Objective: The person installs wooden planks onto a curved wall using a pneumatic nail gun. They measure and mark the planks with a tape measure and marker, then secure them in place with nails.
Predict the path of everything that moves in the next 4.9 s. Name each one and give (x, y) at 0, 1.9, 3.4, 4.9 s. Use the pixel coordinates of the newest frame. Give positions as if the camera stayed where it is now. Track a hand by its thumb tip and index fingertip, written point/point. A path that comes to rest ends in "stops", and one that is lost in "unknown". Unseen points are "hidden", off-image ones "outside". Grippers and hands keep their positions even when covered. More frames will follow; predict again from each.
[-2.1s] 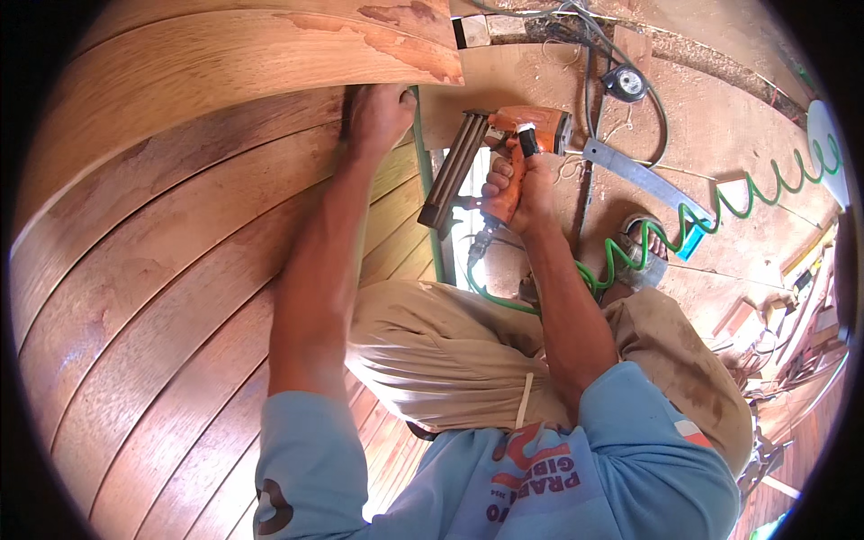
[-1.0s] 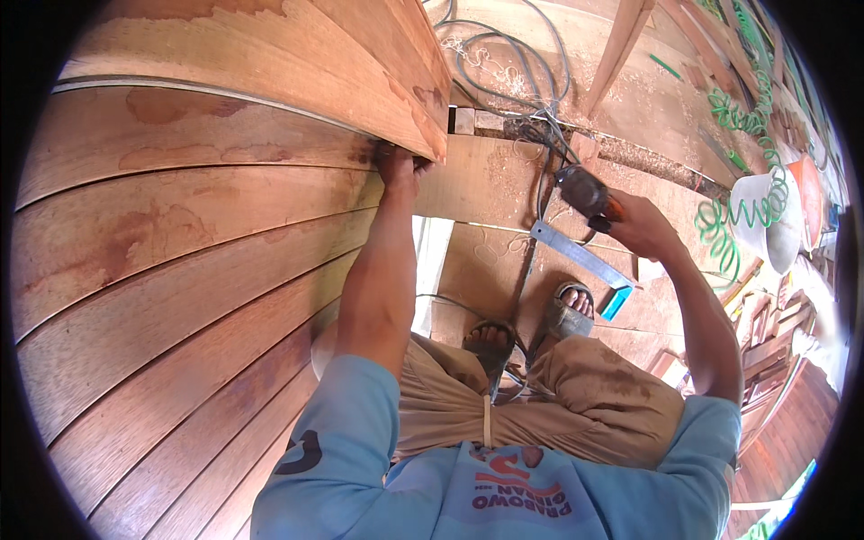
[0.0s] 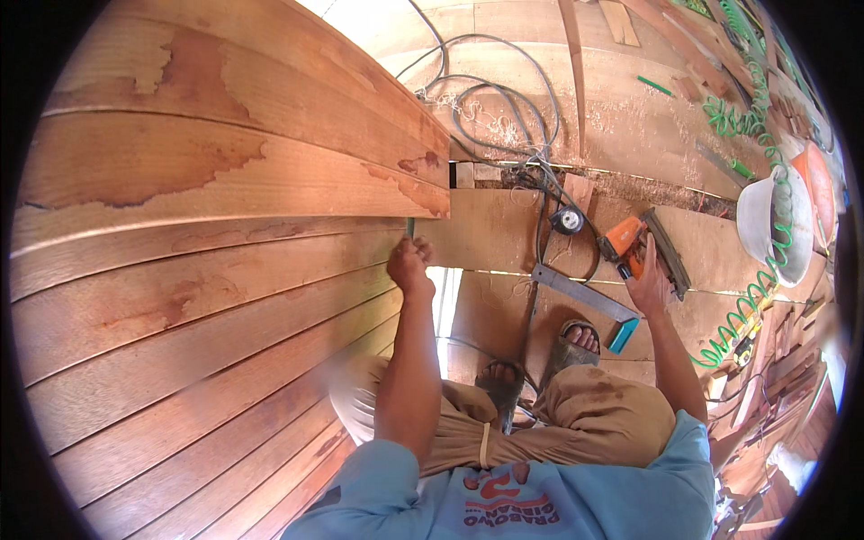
black tape measure with yellow blade: (568, 220) (568, 220) hidden (477, 286)
left hand: (402, 230)/(410, 232) (159, 113)/(184, 113) (122, 196)/(139, 162) (459, 284)/(463, 268)
right hand: (634, 276)/(653, 233) (669, 236)/(665, 203) (565, 243)/(550, 212) (471, 287)/(465, 288)

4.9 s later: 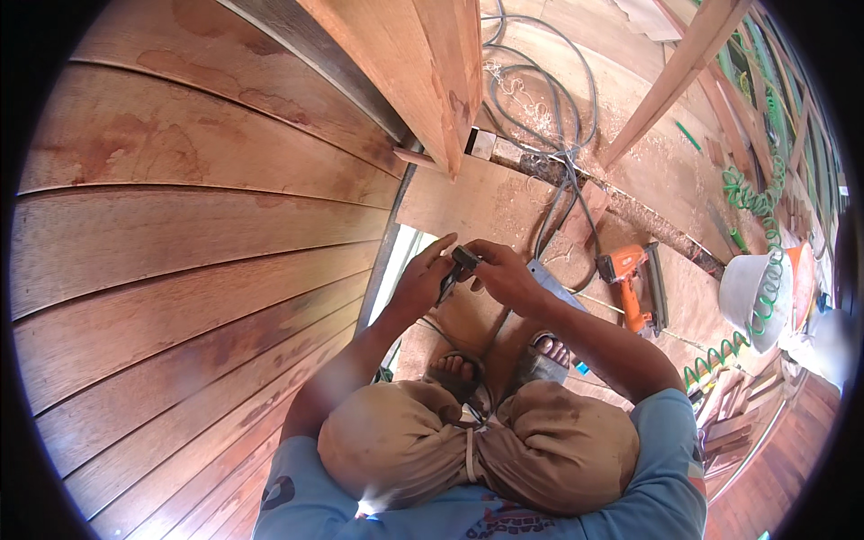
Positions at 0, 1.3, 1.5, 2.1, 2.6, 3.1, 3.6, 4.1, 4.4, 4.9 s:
black tape measure with yellow blade: (459, 266) (350, 314) (351, 309) (345, 312) (343, 322) (141, 429) hidden hidden hidden hidden
left hand: (450, 256)/(455, 240) (360, 300)/(361, 308) (358, 295)/(363, 306) (353, 297)/(355, 305) (351, 307)/(349, 315) (150, 444)/(148, 433) unknown
right hand: (467, 262)/(456, 262) (491, 266)/(481, 265) (495, 271)/(484, 270) (493, 267)/(484, 270) (496, 272)/(487, 272) (463, 53)/outside unknown

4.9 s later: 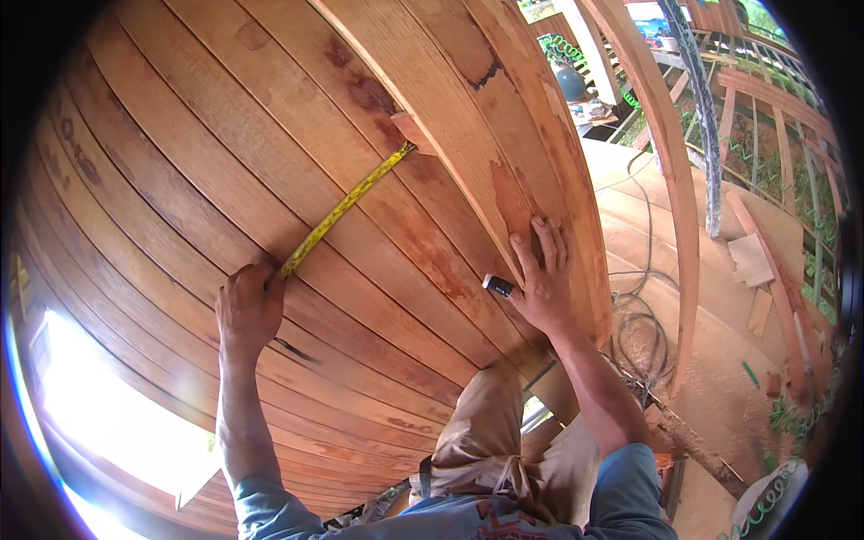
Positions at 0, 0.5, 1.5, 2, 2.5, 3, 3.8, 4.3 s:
right hand: (503, 282)/(509, 236) (359, 134)/(361, 127) (387, 120)/(392, 120) (391, 123)/(395, 123) (387, 117)/(385, 113) (399, 113)/(407, 111) (396, 117)/(406, 116) (400, 117)/(412, 117)

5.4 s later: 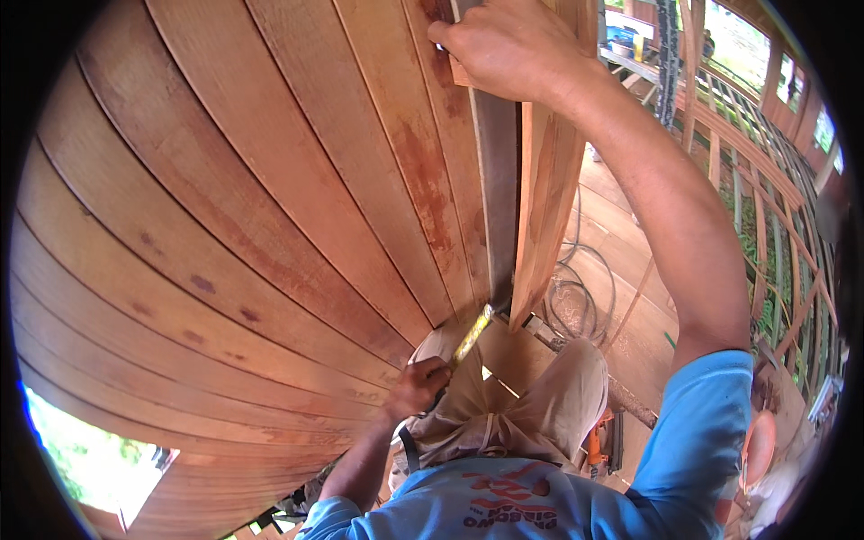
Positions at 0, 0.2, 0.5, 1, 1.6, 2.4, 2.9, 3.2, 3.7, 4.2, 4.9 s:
black tape measure with yellow blade: (435, 387) (451, 393) (461, 409) (476, 373) (513, 341) (602, 452) (568, 479) (566, 487) stops
small flat wooden block: hidden hidden hidden hidden hidden (579, 379) (579, 379) (579, 379) (579, 379) (578, 375) (575, 400)
left hand: (448, 374)/(447, 377) (465, 383)/(463, 387) (480, 400)/(480, 403) (484, 359)/(488, 365) (528, 339)/(532, 337) (451, 325)/(454, 325) (463, 338)/(464, 338) (467, 340)/(468, 339) (456, 354)/(458, 347) (458, 355)/(461, 348) (539, 356)/(543, 348)
right hand: (472, 52)/(476, 52) (473, 52)/(468, 46) (469, 54)/(460, 39) (551, 311)/(547, 285) (527, 358)/(539, 333) (600, 451)/(604, 447) (555, 484)/(570, 483) (557, 459)/(573, 458) (554, 379)/(557, 387) (563, 381)/(553, 384) (578, 404)/(577, 408)

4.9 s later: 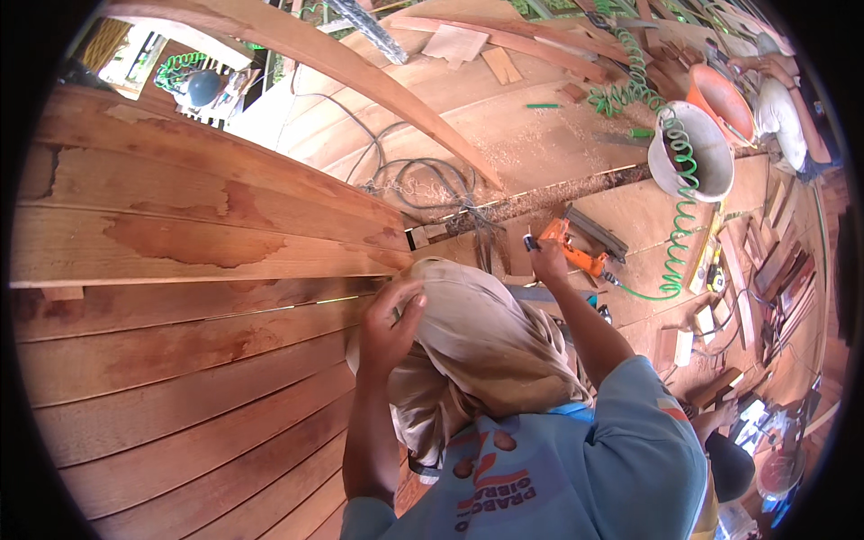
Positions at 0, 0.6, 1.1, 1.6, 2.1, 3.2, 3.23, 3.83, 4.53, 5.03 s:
small flat wooden block: (520, 252) (513, 244) (499, 236) (462, 197) (232, 386) (27, 288) (28, 286) (34, 266) (36, 268) (77, 266)
left hand: (419, 298)/(417, 284) (366, 342)/(365, 334) (393, 322)/(388, 307) (368, 296)/(353, 264) (221, 354)/(210, 329) unknown
right hand: (529, 248)/(533, 249) (502, 267)/(510, 268) (490, 250)/(495, 251) (491, 202)/(485, 210) (243, 319)/(256, 330) (128, 308)/(124, 247) (124, 308)/(119, 245) (96, 322)/(78, 258) (97, 328)/(79, 247) (130, 323)/(127, 239)

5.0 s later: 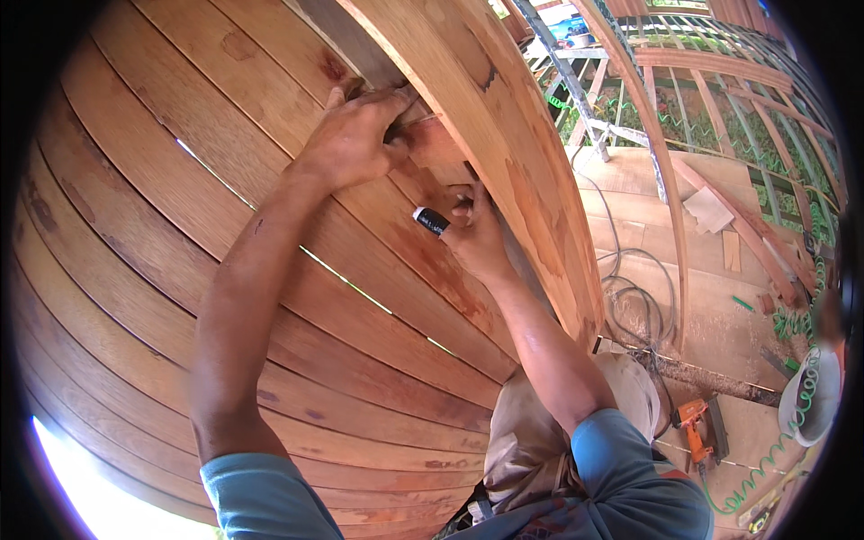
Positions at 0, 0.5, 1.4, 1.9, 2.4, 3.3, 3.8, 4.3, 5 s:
left hand: (403, 132)/(405, 97) (394, 134)/(409, 86) (395, 137)/(406, 102) (397, 134)/(408, 95) (390, 134)/(398, 106) (394, 129)/(402, 106) (386, 138)/(386, 138) (355, 167)/(361, 164) (347, 122)/(355, 110)
right hand: (422, 218)/(463, 170) (420, 220)/(464, 176) (467, 295)/(485, 248) (510, 366)/(502, 353) (512, 369)/(507, 361) (516, 372)/(512, 359) (642, 375)/(644, 359) (659, 462)/(664, 453) (661, 494)/(678, 488)

